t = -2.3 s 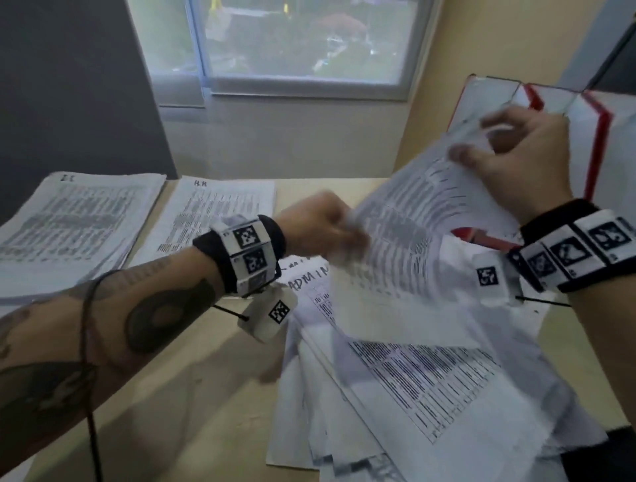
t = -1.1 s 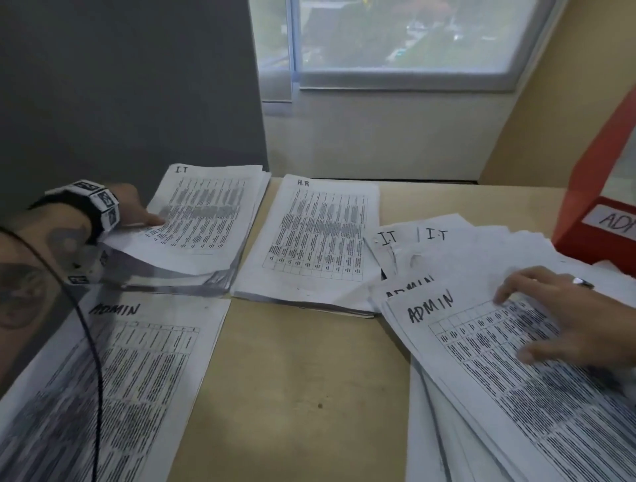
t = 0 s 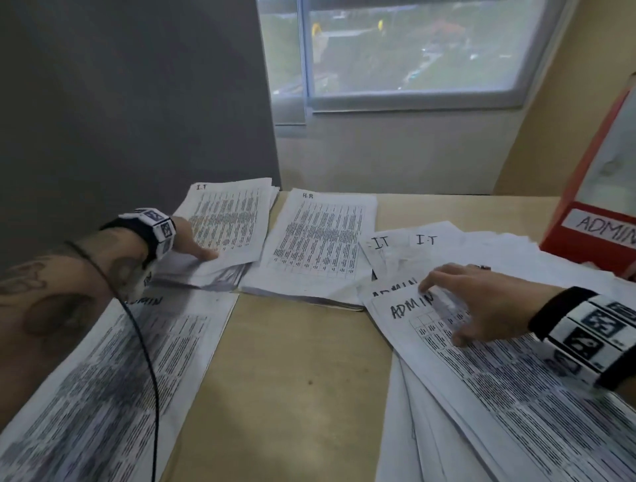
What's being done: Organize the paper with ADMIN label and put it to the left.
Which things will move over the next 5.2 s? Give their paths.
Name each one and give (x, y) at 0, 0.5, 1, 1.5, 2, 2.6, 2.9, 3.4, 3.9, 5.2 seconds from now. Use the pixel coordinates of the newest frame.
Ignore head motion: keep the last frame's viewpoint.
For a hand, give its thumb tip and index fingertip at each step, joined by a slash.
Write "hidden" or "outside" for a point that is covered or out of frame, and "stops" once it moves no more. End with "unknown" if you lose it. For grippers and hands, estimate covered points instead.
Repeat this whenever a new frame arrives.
printed sheets labeled ADMIN: (517, 398) (517, 398) (517, 398) (564, 395) (545, 379) (542, 381) (507, 367) (501, 374) (507, 375) (532, 412)
left hand: (219, 252)/(183, 236) (166, 264)/(142, 251) (343, 241)/(329, 228) (483, 289)/(468, 285) (455, 266)/(432, 275) (440, 249)/(443, 251) (443, 257)/(431, 270) (452, 267)/(425, 266) (431, 258)/(419, 255) (460, 261)/(452, 258)
right hand: (443, 348)/(412, 290) (446, 351)/(414, 292) (446, 335)/(414, 284) (499, 273)/(501, 268) (512, 250)/(511, 250) (503, 253)/(499, 244) (482, 246)/(477, 229) (469, 238)/(471, 228) (526, 233)/(533, 229) (538, 246)/(534, 259)

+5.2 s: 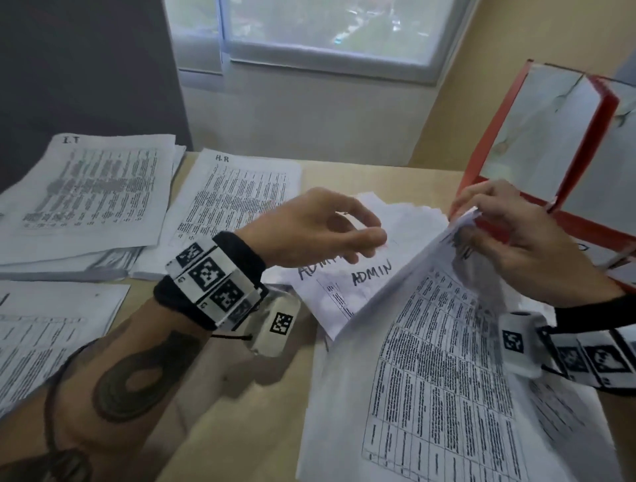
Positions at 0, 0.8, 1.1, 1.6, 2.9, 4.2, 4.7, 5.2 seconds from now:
printed sheets labeled ADMIN: (442, 378) (519, 368) (519, 392) (479, 387) (464, 361) (472, 348) (495, 367) (501, 154)
left hand: (386, 237)/(377, 232) (376, 317)/(353, 264) (364, 303)/(329, 281) (325, 276)/(303, 253) (412, 190)/(410, 220) (387, 228)/(387, 224) (395, 234)/(374, 238) (428, 102)/(410, 109)
right hand: (455, 221)/(450, 233) (508, 242)/(509, 245) (442, 268)/(432, 263) (402, 280)/(395, 273) (444, 249)/(441, 249) (445, 245)/(453, 242) (526, 254)/(533, 220) (619, 94)/(626, 99)

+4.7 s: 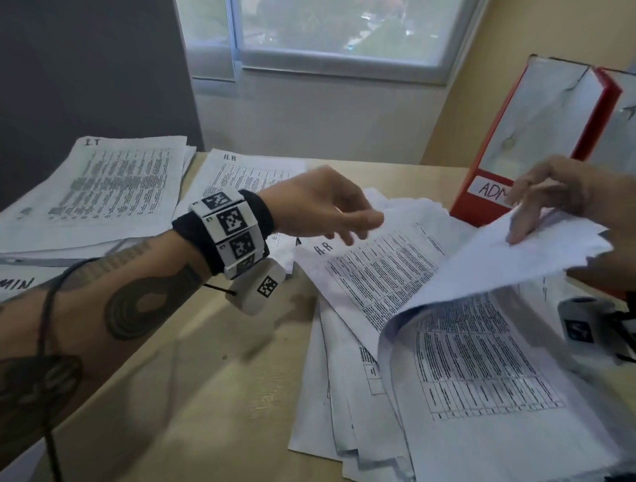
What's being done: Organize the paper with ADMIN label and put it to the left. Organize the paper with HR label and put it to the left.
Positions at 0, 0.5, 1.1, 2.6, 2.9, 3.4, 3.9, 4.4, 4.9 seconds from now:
printed sheets labeled ADMIN: (477, 343) (473, 136) (469, 128) outside outside outside (59, 287) stops
printed sheets labeled HR: (376, 273) (376, 273) (376, 273) (376, 273) (376, 273) (376, 273) (376, 273) (404, 321) (444, 313)
left hand: (384, 220)/(367, 226) (407, 91)/(394, 99) (419, 103)/(404, 99) outside outside outside (293, 253)/(272, 244) (317, 236)/(306, 223) (383, 195)/(360, 216)
right hand: (513, 237)/(516, 203) (597, 77)/(610, 83) (544, 123)/(553, 99) (421, 293)/(418, 271) (420, 299)/(413, 279) (410, 297)/(397, 275) (383, 284)/(385, 273) (388, 269)/(388, 254) (415, 229)/(409, 233)

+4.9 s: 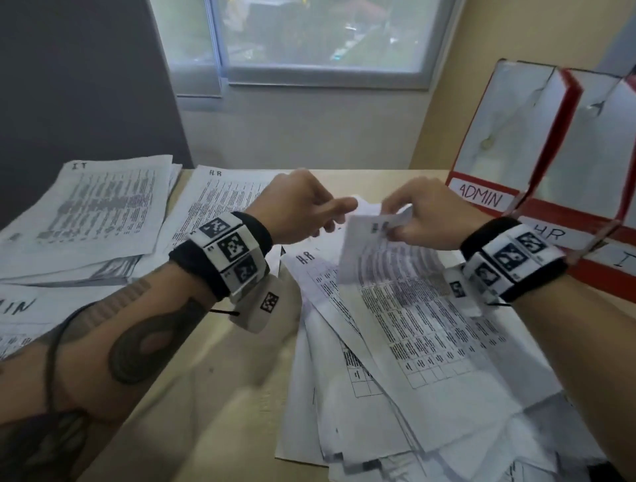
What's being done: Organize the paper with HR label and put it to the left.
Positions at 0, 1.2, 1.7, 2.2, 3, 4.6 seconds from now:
printed sheets labeled HR: (422, 313) (464, 340) (472, 341) (432, 317) (432, 325) (439, 176)
printed sheets labeled IT: hidden hidden hidden hidden (381, 224) (404, 315)
left hand: (357, 201)/(337, 223) (354, 262)/(329, 239) (351, 232)/(336, 227) (370, 218)/(367, 218) (354, 205)/(350, 201) (403, 182)/(389, 166)
right hand: (392, 232)/(386, 236) (445, 255)/(441, 224) (437, 258)/(429, 250) (394, 240)/(390, 238) (410, 267)/(410, 246) (502, 167)/(513, 184)

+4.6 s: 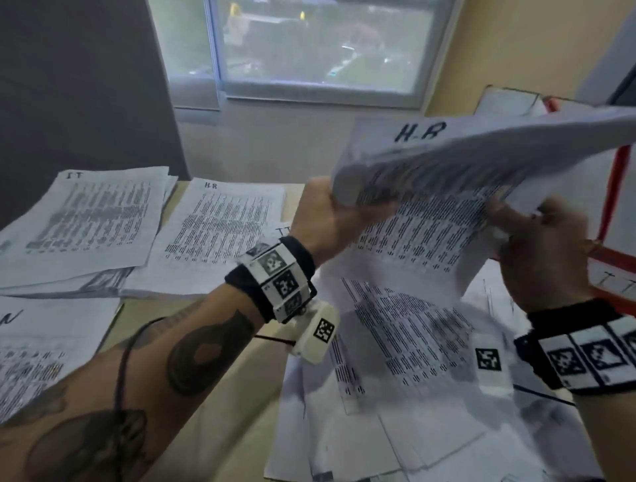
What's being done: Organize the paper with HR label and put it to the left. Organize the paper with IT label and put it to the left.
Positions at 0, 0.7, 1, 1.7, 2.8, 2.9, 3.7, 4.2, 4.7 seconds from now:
printed sheets labeled HR: (427, 199) (433, 165) (435, 187) (195, 215) (210, 223) stops
printed sheets labeled IT: (407, 333) (407, 333) (407, 333) (407, 333) (407, 333) (407, 333) (402, 312) (411, 299) (359, 291)
left hand: (394, 202)/(380, 185) (385, 182)/(368, 195) (382, 221)/(372, 226) (168, 209)/(146, 207) (344, 252)/(316, 246) (343, 268)/(318, 250) (351, 260)/(344, 234) (346, 239)/(329, 249) (331, 241)/(319, 242)
right hand: (487, 190)/(498, 206) (480, 195)/(505, 178) (454, 219)/(479, 229) (380, 298)/(380, 273) (378, 289)/(380, 273) (378, 294)/(379, 275) (363, 240)/(367, 240) (396, 223)/(392, 221) (420, 238)/(414, 217)

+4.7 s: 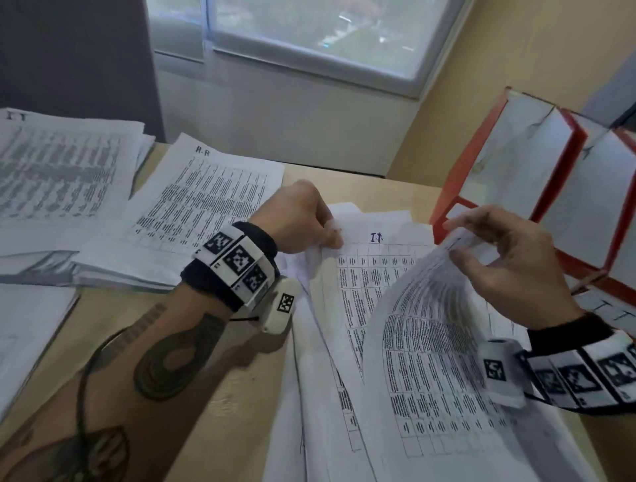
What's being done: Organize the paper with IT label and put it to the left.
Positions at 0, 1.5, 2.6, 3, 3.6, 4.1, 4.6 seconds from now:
printed sheets labeled IT: (437, 353) (457, 380) (435, 362) (466, 375) (493, 391) (502, 393) (484, 377)
left hand: (339, 242)/(326, 241) (360, 263)/(338, 242) (382, 213)/(378, 237) (334, 263)/(315, 239) (316, 247)/(306, 236) (358, 229)/(340, 240) (308, 247)/(310, 250)
right hand: (444, 253)/(447, 232) (464, 315)/(479, 303) (418, 273)/(431, 271) (448, 271)/(446, 250) (412, 263)/(412, 267) (405, 267)/(416, 250) (396, 265)/(396, 260)

